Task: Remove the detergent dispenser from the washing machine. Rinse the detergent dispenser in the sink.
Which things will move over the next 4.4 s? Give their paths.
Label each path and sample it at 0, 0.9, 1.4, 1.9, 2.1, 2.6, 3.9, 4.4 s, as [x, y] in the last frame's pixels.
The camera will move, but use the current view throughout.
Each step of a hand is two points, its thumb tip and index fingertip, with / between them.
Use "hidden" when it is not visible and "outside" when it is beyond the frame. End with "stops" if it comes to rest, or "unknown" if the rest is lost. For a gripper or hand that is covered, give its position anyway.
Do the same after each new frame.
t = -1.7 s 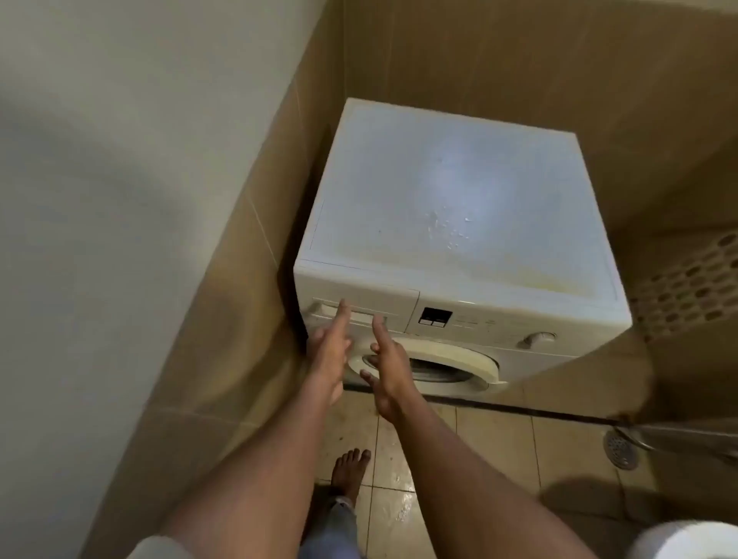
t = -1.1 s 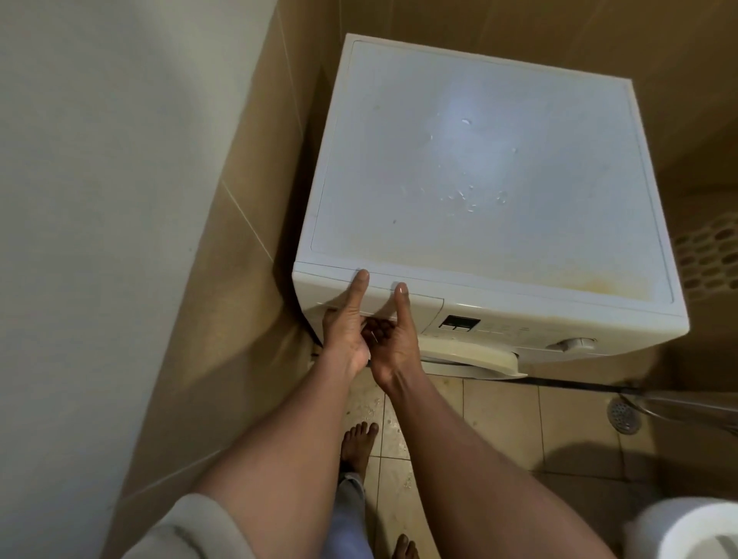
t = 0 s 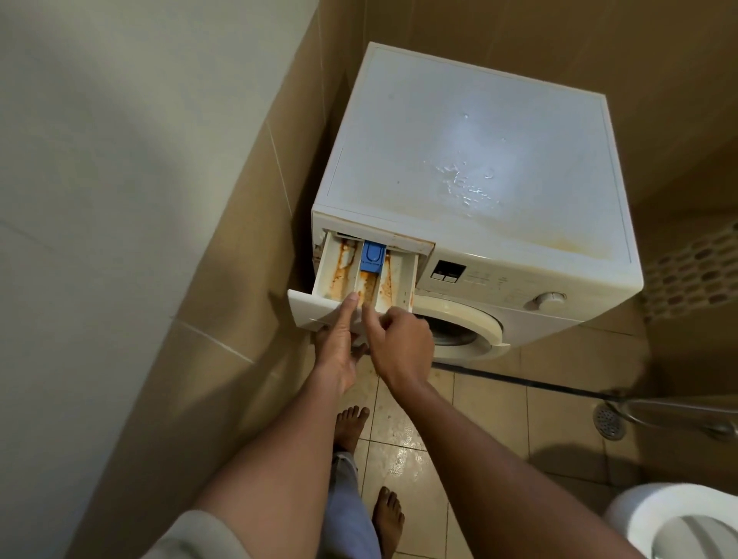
white detergent drawer with blue insert: [364, 280] [362, 277] [384, 347] [627, 429] outside outside hidden hidden
left hand: [362, 301]/[354, 304] [358, 310]/[352, 308] [364, 403]/[363, 377] [591, 468]/[576, 442] [636, 548]/[627, 491] outside unknown
right hand: [368, 301]/[369, 328] [359, 303]/[372, 254] [425, 370]/[444, 354] [624, 477]/[603, 470] outside outside unknown

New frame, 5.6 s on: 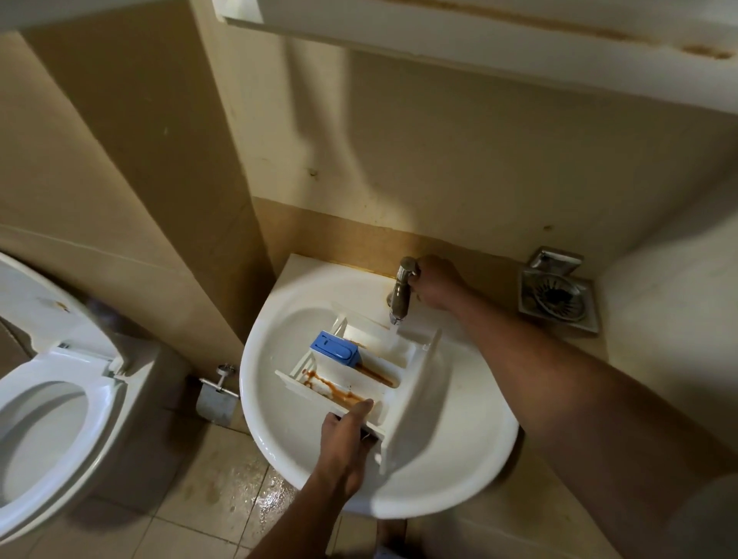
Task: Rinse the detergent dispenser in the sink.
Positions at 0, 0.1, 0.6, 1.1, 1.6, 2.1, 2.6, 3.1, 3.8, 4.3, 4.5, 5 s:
white detergent drawer with blue insert: [363, 375] [372, 378] [357, 369] [383, 378] [402, 390] [378, 396] [385, 375] [372, 371] [394, 378] [380, 394] [370, 385] [368, 385]
left hand: [371, 409]/[370, 404] [382, 413]/[385, 408] [372, 405]/[358, 400] [363, 407]/[362, 395] [374, 381]/[373, 383] [402, 291]/[401, 250] [413, 292]/[422, 284] [428, 286]/[418, 273] [412, 289]/[411, 281] [365, 291]/[363, 291] [325, 320]/[322, 330] [324, 386]/[328, 376]
right hand: [414, 276]/[415, 277] [415, 275]/[416, 276] [416, 279]/[410, 279] [414, 304]/[421, 331] [435, 390]/[430, 391] [408, 422]/[406, 418] [394, 404]/[398, 394] [371, 403]/[377, 392] [404, 414]/[410, 400] [416, 391]/[407, 403] [404, 367]/[401, 371] [397, 340]/[402, 344]

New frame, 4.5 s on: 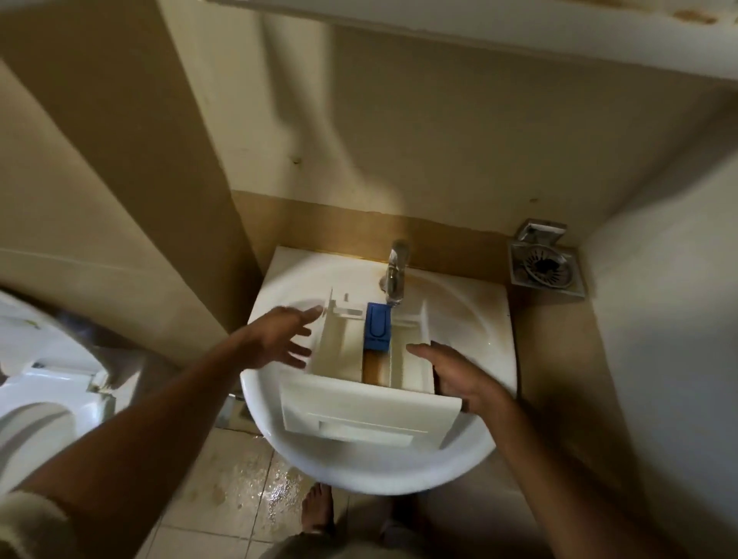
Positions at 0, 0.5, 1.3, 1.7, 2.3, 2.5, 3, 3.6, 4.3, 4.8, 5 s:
white detergent drawer with blue insert: [374, 369] [372, 369] [385, 366] [378, 344] [382, 352] [381, 348] [376, 358] [355, 361] [352, 360] [359, 359] [359, 359]
left hand: [323, 310]/[319, 320] [330, 375]/[332, 365] [338, 418]/[353, 397] [301, 331]/[337, 352] [342, 335]/[334, 346] [339, 320]/[330, 340] [337, 349]/[332, 347] [318, 379]/[325, 355] stops
right hand: [406, 348]/[403, 352] [395, 322]/[400, 326] [449, 370]/[436, 360] [442, 329]/[437, 337] [381, 262]/[398, 259] [412, 270]/[409, 265] [401, 296]/[393, 297] [374, 309]/[375, 308] [374, 311]/[378, 303] [396, 333]/[385, 329] [380, 317]/[378, 307]

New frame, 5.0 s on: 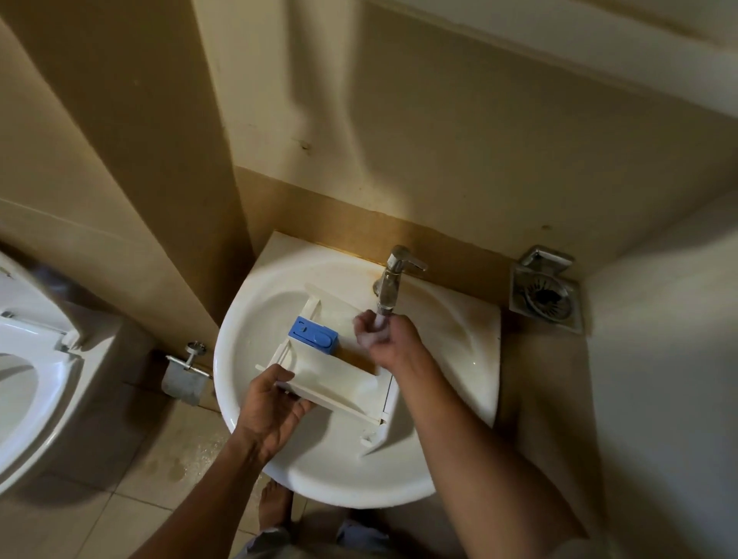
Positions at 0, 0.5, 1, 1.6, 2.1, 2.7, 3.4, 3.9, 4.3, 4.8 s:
white detergent drawer with blue insert: [340, 363] [347, 363] [366, 368] [408, 364] [396, 376] [358, 385] [351, 378] [354, 393] [358, 384] [356, 384]
left hand: [297, 377]/[302, 356] [301, 381]/[305, 361] [314, 393]/[331, 379] [361, 366]/[378, 372] [357, 353]/[369, 365] [333, 403]/[333, 389] [331, 403]/[333, 396] [336, 389]/[337, 392] [353, 385]/[350, 387] [344, 389]/[344, 384]
right hand: [368, 322]/[369, 311] [403, 345]/[407, 320] [401, 388]/[402, 369] [395, 362]/[460, 318] [445, 379]/[444, 377] [391, 353]/[389, 339] [376, 322]/[372, 316] [342, 365]/[336, 379] [371, 360]/[361, 354] [362, 337]/[355, 337]

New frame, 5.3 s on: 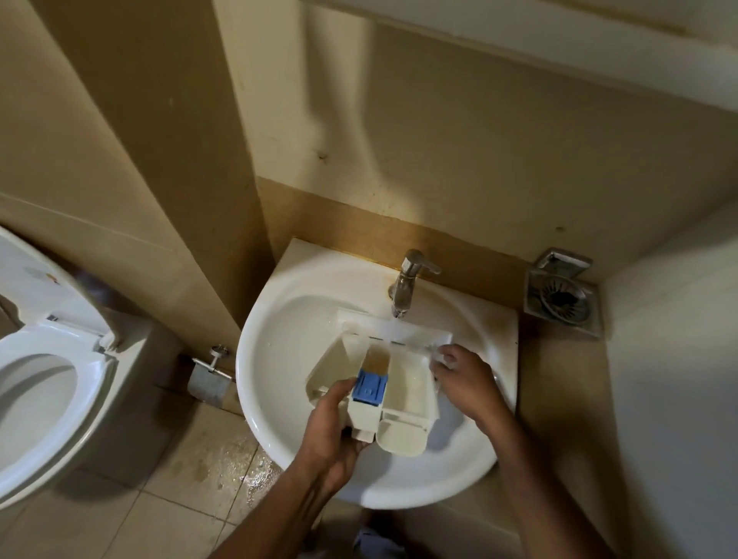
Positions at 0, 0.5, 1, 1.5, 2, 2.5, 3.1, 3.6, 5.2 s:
white detergent drawer with blue insert: [375, 375] [400, 380] [387, 381] [367, 393] [360, 391] [360, 391] [360, 391] [360, 391] [408, 372]
left hand: [359, 386]/[369, 385] [375, 356]/[399, 375] [350, 344]/[379, 369] [346, 404]/[354, 398] [346, 434]/[323, 386] [382, 333]/[402, 330] [379, 326]/[390, 325] [369, 340]/[386, 336] [380, 413]/[391, 413]
right hand: [432, 362]/[433, 352] [432, 293]/[412, 324] [391, 275]/[393, 326] [416, 365]/[411, 378] [390, 341]/[387, 337] [396, 328]/[388, 322] [394, 333]/[380, 323] [395, 338]/[387, 336] [402, 356]/[457, 358]

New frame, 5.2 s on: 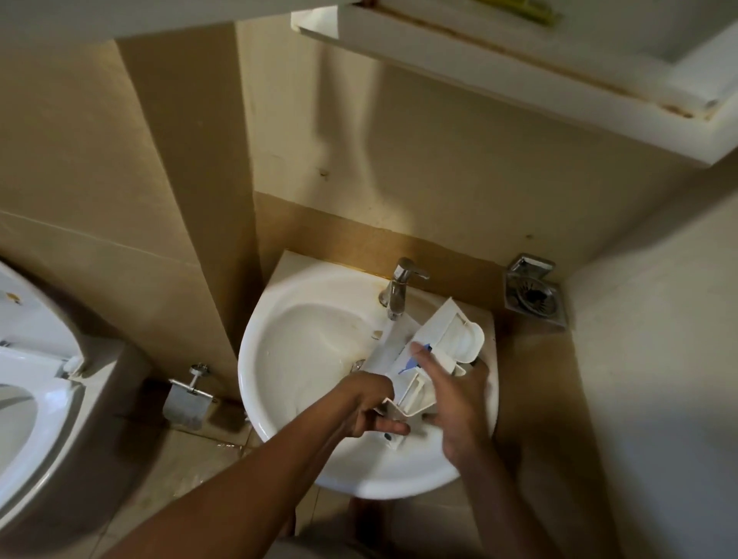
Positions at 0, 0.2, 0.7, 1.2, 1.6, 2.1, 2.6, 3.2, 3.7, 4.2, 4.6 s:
white detergent drawer with blue insert: [417, 363] [418, 365] [408, 360] [410, 364] [413, 372] [401, 373] [402, 383] [399, 386] [394, 370] [381, 377] [374, 389]
left hand: [388, 406]/[399, 405] [379, 404]/[378, 414] [372, 360]/[373, 380] [365, 348]/[364, 361] [375, 337]/[384, 351] [380, 341]/[374, 349] [365, 339]/[363, 355] [380, 341]/[379, 325] [356, 333]/[357, 326] [356, 348]/[356, 339] [367, 344]/[371, 336]
right hand: [414, 348]/[455, 350] [416, 366]/[450, 353] [398, 347]/[428, 319] [419, 389]/[405, 326] [440, 395]/[400, 330] [447, 388]/[386, 351] [455, 371]/[484, 389] [415, 399]/[423, 400] [407, 369]/[413, 380] [398, 372]/[413, 380] [394, 371]/[402, 376]

